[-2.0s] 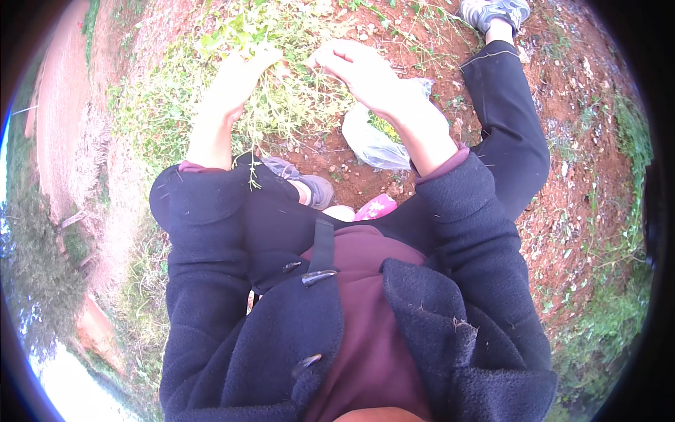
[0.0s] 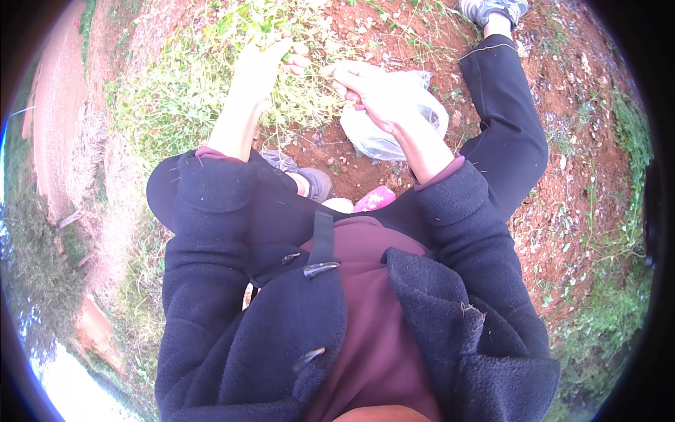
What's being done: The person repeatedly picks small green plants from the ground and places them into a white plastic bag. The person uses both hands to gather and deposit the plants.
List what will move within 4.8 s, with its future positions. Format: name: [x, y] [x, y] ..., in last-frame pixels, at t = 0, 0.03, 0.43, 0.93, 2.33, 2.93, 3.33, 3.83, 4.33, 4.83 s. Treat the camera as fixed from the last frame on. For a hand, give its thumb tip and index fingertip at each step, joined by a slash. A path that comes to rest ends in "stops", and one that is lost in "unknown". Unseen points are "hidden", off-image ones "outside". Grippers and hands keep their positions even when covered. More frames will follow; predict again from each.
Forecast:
large bunch of green flowering stems: [280, 69] [279, 69] [270, 71] [291, 74] [261, 69] [272, 70] [289, 75] [279, 76] [271, 77] [277, 75]
left hand: [290, 40]/[292, 36] [291, 40]/[292, 36] [277, 36]/[280, 37] [300, 47]/[311, 49] [262, 34]/[260, 28] [276, 30]/[277, 24] [294, 32]/[298, 28] [262, 28]/[273, 25] [251, 25]/[259, 22] [262, 23]/[273, 21]
right hand: [335, 74]/[326, 79] [333, 78]/[325, 83] [369, 75]/[359, 87] [355, 67]/[339, 72] [373, 107]/[371, 100] [350, 78]/[330, 78] [318, 106]/[309, 112] [330, 106]/[331, 126] [319, 100]/[306, 102] [311, 105]/[304, 115]

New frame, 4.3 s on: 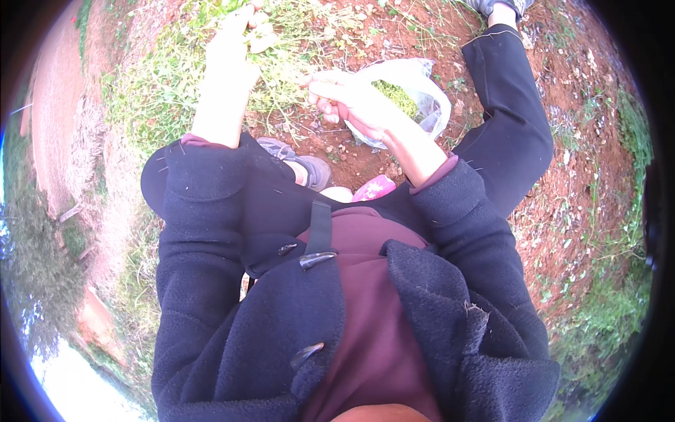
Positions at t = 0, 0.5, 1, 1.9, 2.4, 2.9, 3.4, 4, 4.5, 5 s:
large bunch of green flowering stems: [266, 63] [272, 61] [271, 62] [229, 58] [231, 63] [273, 61] [288, 61] [293, 62] [293, 67] [294, 68]
left hand: [245, 11]/[254, 8] [257, 8]/[268, 7] [258, 10]/[269, 9] [208, 9]/[219, 7] [219, 14]/[225, 20] [288, 33]/[287, 29] [304, 34]/[302, 28] [305, 30]/[305, 24] [295, 31]/[297, 23] [287, 23]/[292, 17]
right hand: [316, 86]/[303, 89] [307, 92]/[300, 102] [309, 92]/[296, 98] [383, 98]/[383, 87] [305, 9]/outside [304, 48]/[295, 61] [342, 73]/[328, 77] [337, 73]/[333, 89] [328, 89]/[326, 106] [346, 94]/[348, 112]

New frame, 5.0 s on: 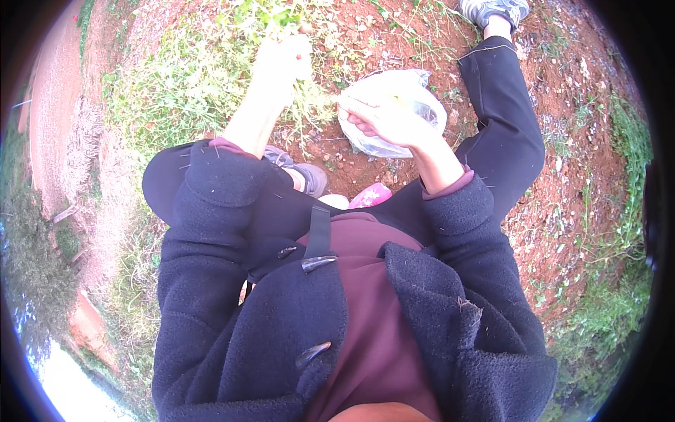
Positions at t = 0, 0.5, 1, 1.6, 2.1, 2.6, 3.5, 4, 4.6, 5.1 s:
large bunch of green flowering stems: [297, 76] [225, 59] [122, 88] [212, 73] hidden hidden hidden hidden hidden hidden
small bunch of thin flowering stems: hidden hidden hidden hidden hidden hidden [311, 79] [322, 85] [324, 87] [314, 90]
left hand: [293, 32]/[297, 26] [210, 5]/outside unknown
right hand: [347, 102]/[348, 120] [392, 105]/[394, 102] [408, 81]/[406, 85] [392, 72]/[396, 69] [293, 23]/outside [267, 70]/[273, 65] [381, 71]/[368, 71] [366, 85]/[358, 58] [355, 98]/[354, 104] [366, 119]/[360, 122]

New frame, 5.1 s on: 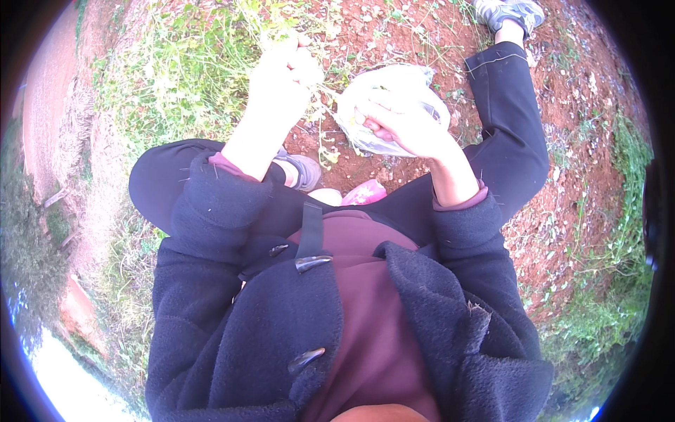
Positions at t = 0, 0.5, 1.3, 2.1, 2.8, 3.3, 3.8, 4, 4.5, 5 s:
small bunch of thin flowering stems: [314, 84] [304, 83] [335, 94] [323, 90] [286, 69] [295, 74] [328, 77] [332, 76] [307, 78] [309, 75]
left hand: [295, 41]/[308, 47] [277, 37]/[288, 40] [314, 77]/[323, 58] [312, 48]/[324, 52] [264, 29]/[282, 27] [271, 31]/[282, 33] [295, 47]/[317, 38] [288, 49]/[316, 38] [275, 30]/[293, 29] [277, 31]/[297, 31]
right hand: [367, 119]/[361, 121] [375, 111]/[374, 120] [360, 83]/[341, 81] [352, 99]/[352, 117] [372, 113]/[375, 124] [369, 100]/[363, 85] [342, 98]/[333, 108] [345, 96]/[343, 109] [343, 109]/[341, 126] [344, 92]/[330, 101]

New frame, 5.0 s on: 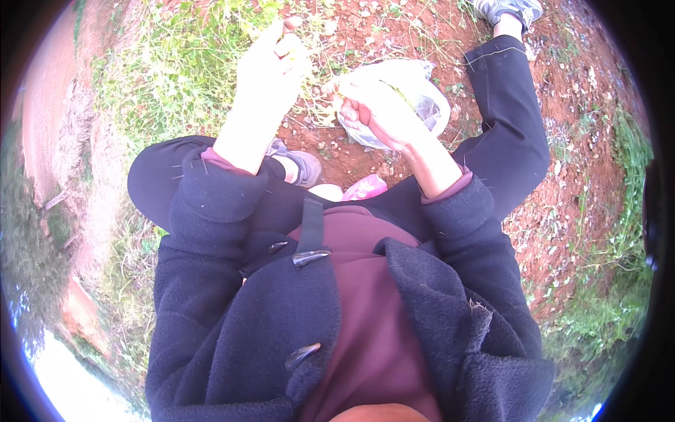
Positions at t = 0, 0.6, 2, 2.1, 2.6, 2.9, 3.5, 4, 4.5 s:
small bunch of thin flowering stems: [308, 69] [307, 69] [229, 38] [211, 39] [196, 38] [227, 43] [224, 32] [240, 21] [252, 23]
long stem with broad green leaves: [416, 24] [416, 24] [416, 24] [416, 24] [416, 24] [416, 24] outside outside hidden
left hand: [275, 25]/[295, 25] [276, 27]/[295, 26] [189, 13]/[209, 6] [169, 16]/[190, 7] [164, 30]/[181, 17] [195, 34]/[203, 23] [206, 34]/[209, 27] [219, 17]/[226, 11] [242, 6]/[246, 4]
right hand: [343, 84]/[329, 94] [345, 82]/[331, 97] [389, 88]/[393, 81] [391, 92]/[397, 84] [267, 22]/[274, 18] [269, 32]/[272, 42] [370, 11]/outside outside unknown

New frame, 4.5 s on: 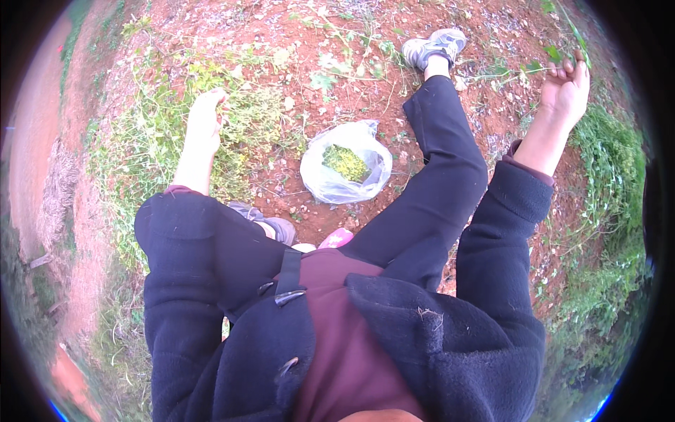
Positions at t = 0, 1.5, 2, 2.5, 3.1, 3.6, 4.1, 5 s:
long stem with broad green leaves: [554, 58] [451, 82] [382, 46] [363, 46] [336, 57] [323, 61] [330, 67] [331, 67]
left hand: [219, 91]/[221, 89] [342, 180]/[348, 175] [261, 1]/outside outside [314, 43]/[329, 39] [265, 7]/[273, 8] [291, 16]/[298, 15] [270, 14]/[284, 7]
right hand: [579, 64]/[571, 50] [489, 60]/[474, 50] [412, 72]/[400, 68] [391, 64]/[379, 62] [339, 73]/[331, 60] [371, 97]/[359, 95] [338, 112]/[338, 101] [355, 99]/[356, 102]

